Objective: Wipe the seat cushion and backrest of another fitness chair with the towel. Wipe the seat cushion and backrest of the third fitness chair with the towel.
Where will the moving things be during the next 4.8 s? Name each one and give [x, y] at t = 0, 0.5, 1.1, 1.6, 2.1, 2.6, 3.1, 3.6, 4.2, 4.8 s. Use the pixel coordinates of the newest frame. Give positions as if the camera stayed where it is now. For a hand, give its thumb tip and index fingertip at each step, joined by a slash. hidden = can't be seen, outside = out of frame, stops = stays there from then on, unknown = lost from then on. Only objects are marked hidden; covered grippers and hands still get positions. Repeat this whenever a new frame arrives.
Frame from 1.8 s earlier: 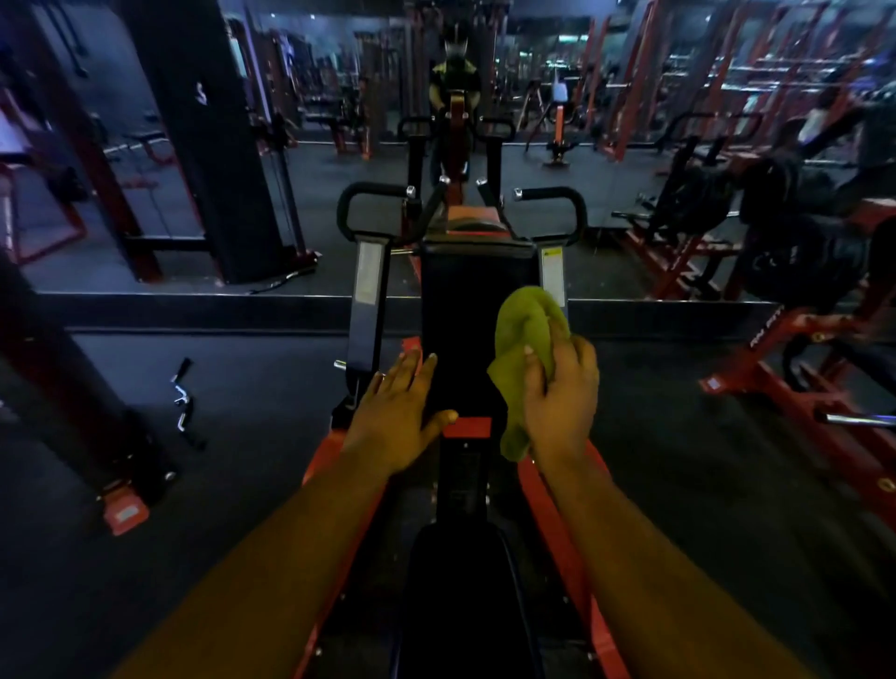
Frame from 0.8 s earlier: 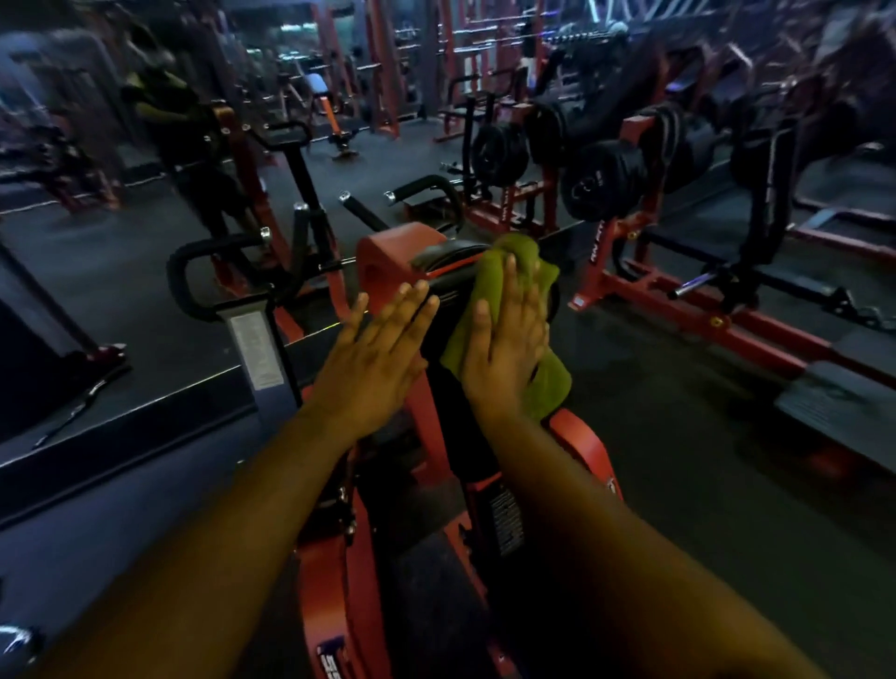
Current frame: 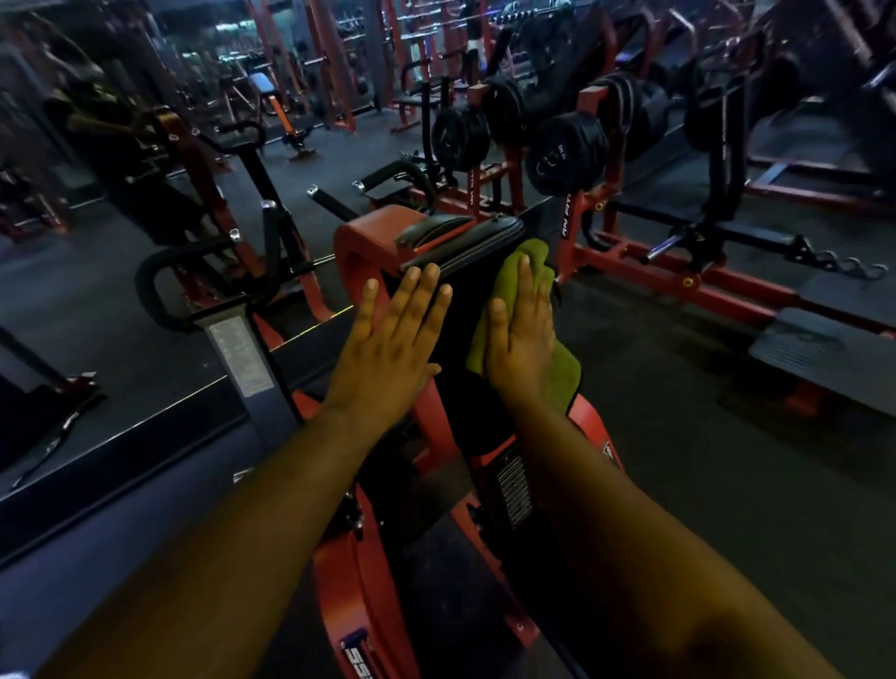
green and dark gray towel: [522, 325] [554, 480] outside hidden hidden hidden hidden hidden hidden hidden
left hand: [436, 361]/[433, 285] [484, 454]/[457, 372] outside unknown
right hand: [501, 305]/[532, 267] [532, 434]/[547, 388] outside/[496, 630] unknown

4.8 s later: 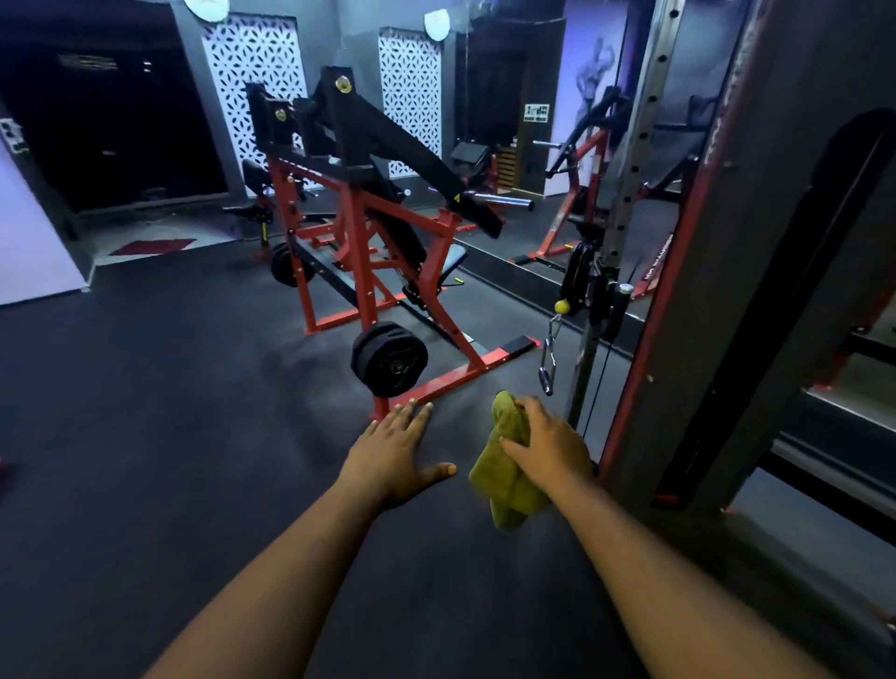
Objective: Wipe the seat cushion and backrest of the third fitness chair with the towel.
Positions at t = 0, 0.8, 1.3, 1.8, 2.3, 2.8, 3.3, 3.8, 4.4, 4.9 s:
green and dark gray towel: [501, 465] [487, 292] [521, 263] [570, 237] [611, 208] [601, 206] [557, 205] [525, 197] [496, 197] [477, 190]
left hand: [454, 454]/[428, 390] [459, 278]/[451, 255] [501, 247]/[503, 230] [555, 219]/[559, 204] [591, 197]/[596, 184] [588, 199]/[582, 190] [548, 206]/[535, 202] [516, 200]/[508, 200] [490, 196]/[486, 198] [476, 200]/[474, 202]
right hand: [498, 431]/[512, 399] [488, 277]/[498, 265] [525, 253]/[537, 245] [579, 227]/[590, 220] [616, 199]/[625, 190] [602, 202]/[605, 195] [559, 203]/[557, 198] [526, 196]/[519, 192] [495, 188]/[491, 188] [473, 180]/[473, 178]

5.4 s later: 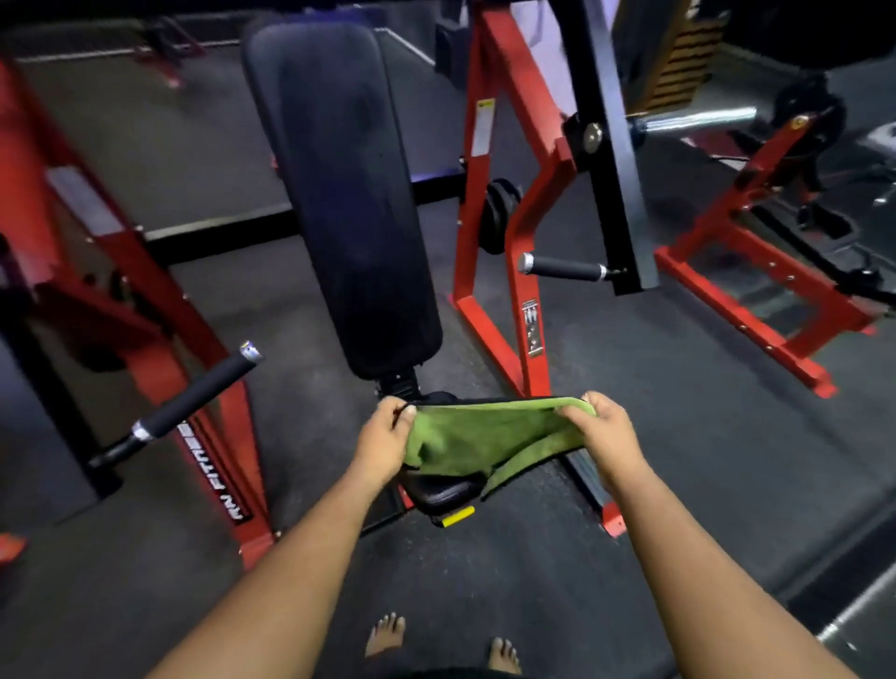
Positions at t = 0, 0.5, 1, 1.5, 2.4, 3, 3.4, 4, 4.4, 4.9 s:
green and dark gray towel: [490, 437] [460, 459] [426, 449] [424, 479] [406, 453] [388, 460] [381, 445] [419, 422] [419, 353] [460, 462]
left hand: [411, 411]/[407, 417] [383, 415]/[390, 433] [425, 431]/[419, 412] [403, 423]/[411, 423] [380, 417]/[388, 405] [376, 398]/[381, 386] [376, 401]/[384, 388] [371, 376]/[371, 363] [345, 277]/[337, 262] [431, 449]/[412, 436]
right hand: [560, 412]/[581, 419] [506, 397]/[509, 404] [438, 418]/[432, 417] [430, 422]/[428, 401] [432, 432]/[438, 411] [444, 444]/[421, 397] [439, 428]/[455, 414] [474, 375]/[490, 366] [452, 355]/[445, 335] [492, 440]/[502, 427]

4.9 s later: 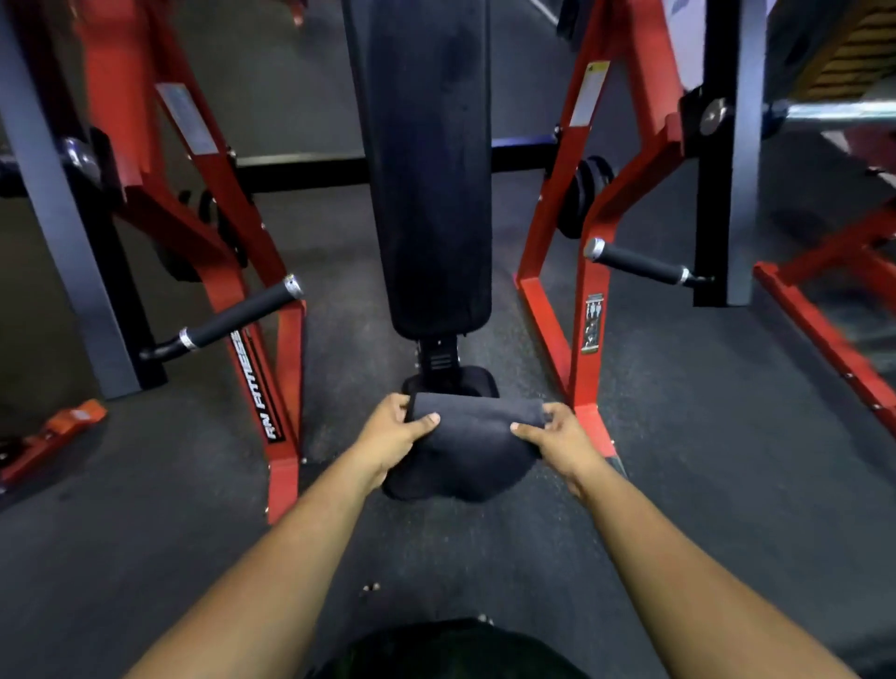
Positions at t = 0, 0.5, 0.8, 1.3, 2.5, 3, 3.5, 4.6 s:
green and dark gray towel: [469, 441] [486, 429] [497, 370] [477, 404] [430, 378] [465, 382] [441, 398] [484, 436]
left hand: [442, 420]/[427, 402] [451, 404]/[449, 394] [451, 394]/[456, 381] [439, 424]/[428, 411] [440, 423]/[420, 414] [441, 421]/[420, 413] [440, 457]/[422, 448] [444, 465]/[419, 446]
right hand: [507, 428]/[523, 417] [525, 412]/[529, 404] [523, 405]/[519, 386] [461, 427]/[470, 402] [415, 394]/[407, 381] [458, 406]/[453, 388] [433, 423]/[420, 408] [470, 459]/[476, 433]

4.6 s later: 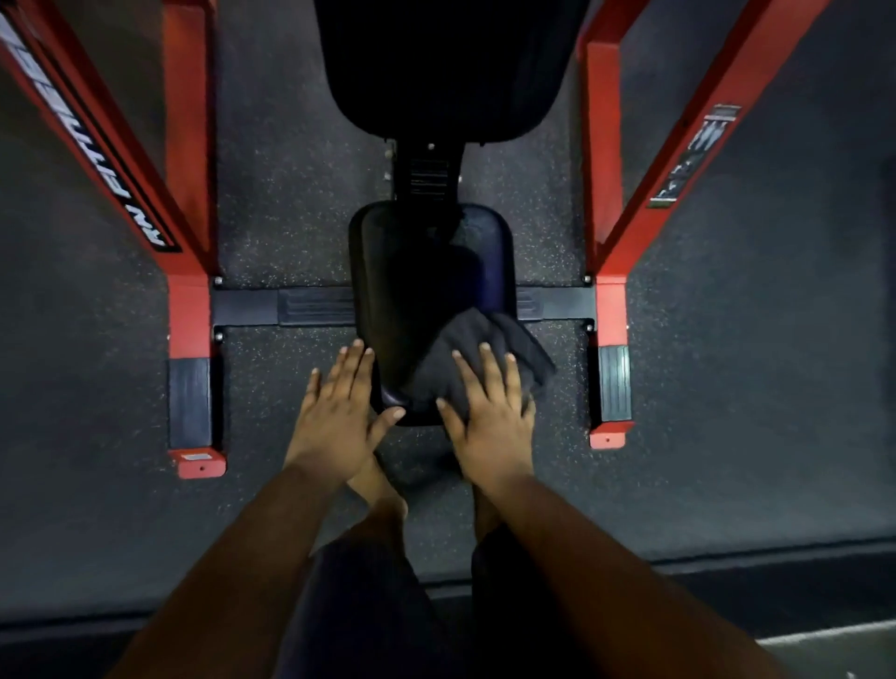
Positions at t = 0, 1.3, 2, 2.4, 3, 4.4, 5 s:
green and dark gray towel: [479, 364] outside hidden hidden hidden [470, 39] [402, 42]
right hand: [446, 402]/[465, 355] outside unknown

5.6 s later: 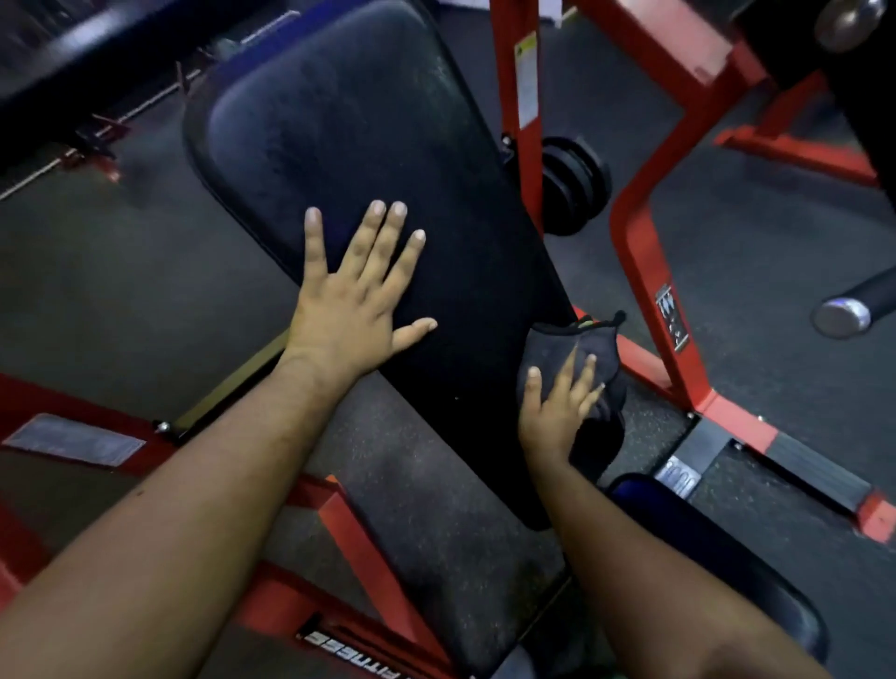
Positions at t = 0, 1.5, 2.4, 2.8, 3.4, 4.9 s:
green and dark gray towel: [570, 372] [457, 127] [273, 102] [274, 193] [353, 219] [603, 452]
left hand: [433, 316]/[415, 225] [405, 255]/[315, 172] [445, 304]/[358, 313] [447, 312]/[368, 336] [538, 408]/[473, 440] [697, 581]/[630, 582]
right hand: [537, 366]/[570, 351] [430, 150]/[428, 88] [328, 196]/[241, 139] [326, 284]/[243, 261] [380, 305]/[302, 267] [650, 469]/[631, 480]

